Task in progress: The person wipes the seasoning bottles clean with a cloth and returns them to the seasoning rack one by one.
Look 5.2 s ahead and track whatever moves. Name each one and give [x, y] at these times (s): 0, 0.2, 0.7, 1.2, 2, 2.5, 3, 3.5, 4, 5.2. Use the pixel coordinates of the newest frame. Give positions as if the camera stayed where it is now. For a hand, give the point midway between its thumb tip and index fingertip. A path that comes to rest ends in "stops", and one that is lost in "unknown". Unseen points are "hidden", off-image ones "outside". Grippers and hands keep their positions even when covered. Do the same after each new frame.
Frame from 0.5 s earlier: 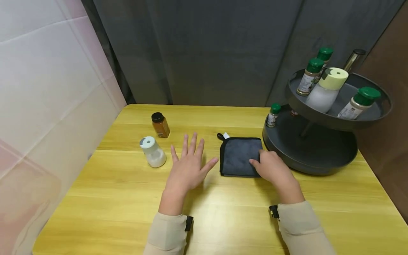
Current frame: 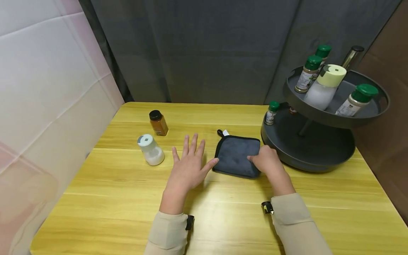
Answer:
dark gray folded cloth: [237, 157] [237, 155] [246, 149] [250, 145] [255, 145] [256, 145] [256, 145] [256, 145] [259, 143] [226, 142]
white shaker bottle with pale blue cap: [151, 150] [151, 150] [151, 150] [151, 150] [151, 150] [151, 148] [151, 148] [152, 148] [173, 143] [219, 163]
right hand: [245, 155] [245, 151] [246, 141] [250, 134] [256, 134] [256, 134] [256, 134] [258, 133] [260, 131] [221, 147]

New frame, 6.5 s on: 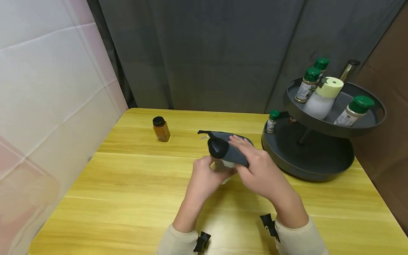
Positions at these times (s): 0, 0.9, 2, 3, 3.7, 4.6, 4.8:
dark gray folded cloth: [227, 147] [227, 149] [227, 152] [228, 150] [225, 148] [231, 140] [235, 147]
white shaker bottle with pale blue cap: [225, 166] [223, 176] [225, 182] [226, 180] [225, 178] [217, 146] [220, 147]
left hand: [223, 162] [220, 164] [218, 166] [220, 167] [217, 164] [214, 142] [214, 141]
right hand: [222, 152] [222, 155] [221, 161] [223, 155] [219, 152] [220, 142] [220, 150]

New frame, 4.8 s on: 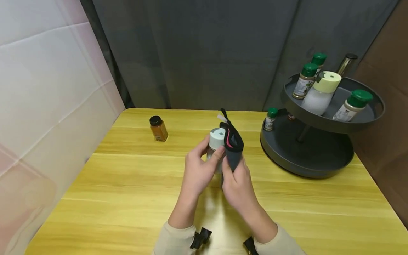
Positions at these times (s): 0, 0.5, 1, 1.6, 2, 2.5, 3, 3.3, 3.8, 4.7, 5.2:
dark gray folded cloth: [233, 145] [242, 142] [237, 151] [241, 144] [237, 140] [235, 150] [240, 136] [238, 147] [239, 134] [240, 135] [238, 146]
white shaker bottle with pale blue cap: [217, 145] [223, 151] [219, 148] [223, 146] [222, 149] [217, 145] [225, 150] [220, 147] [222, 149] [223, 150] [219, 148]
right hand: [217, 149] [232, 136] [223, 143] [226, 142] [225, 135] [219, 145] [226, 136] [222, 144] [223, 136] [225, 137] [223, 141]

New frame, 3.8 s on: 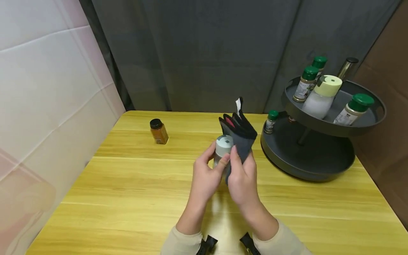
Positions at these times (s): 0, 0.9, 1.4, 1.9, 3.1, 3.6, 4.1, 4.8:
dark gray folded cloth: [240, 137] [241, 138] [239, 149] [239, 144] [240, 139] [239, 153] [239, 142] [239, 139]

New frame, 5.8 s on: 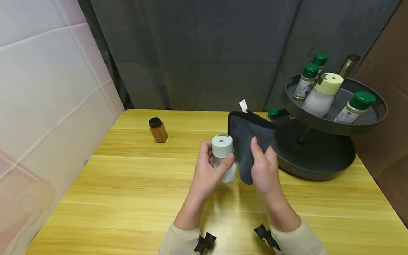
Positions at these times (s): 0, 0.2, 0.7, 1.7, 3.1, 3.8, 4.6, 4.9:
dark gray folded cloth: [247, 140] [241, 138] [241, 153] [241, 140] [239, 150] [238, 155] [240, 146] [232, 139]
white shaker bottle with pale blue cap: [224, 157] [226, 155] [223, 155] [224, 154] [222, 155] [220, 154] [222, 152] [217, 151]
left hand: [218, 148] [221, 148] [215, 146] [216, 144] [213, 144] [211, 143] [213, 140] [211, 139]
right hand: [242, 134] [229, 140] [225, 148] [225, 140] [226, 145] [223, 153] [225, 149] [220, 149]

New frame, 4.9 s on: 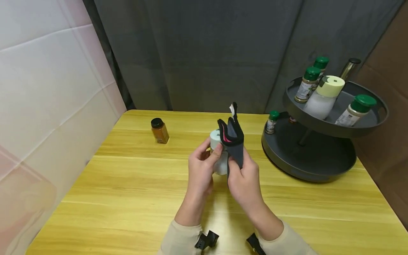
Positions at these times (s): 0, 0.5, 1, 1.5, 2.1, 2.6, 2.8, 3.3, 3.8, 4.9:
dark gray folded cloth: [233, 140] [241, 147] [234, 159] [240, 145] [240, 142] [232, 158] [237, 157] [247, 141] [237, 154] [241, 141]
white shaker bottle with pale blue cap: [219, 152] [223, 153] [219, 152] [223, 154] [223, 156] [213, 154] [216, 155] [228, 155] [220, 153] [224, 152]
left hand: [212, 140] [214, 142] [210, 141] [215, 143] [215, 143] [202, 138] [207, 141] [222, 146] [212, 143] [215, 142]
right hand: [221, 150] [225, 150] [220, 164] [226, 153] [226, 149] [220, 164] [226, 159] [234, 140] [222, 155] [226, 141]

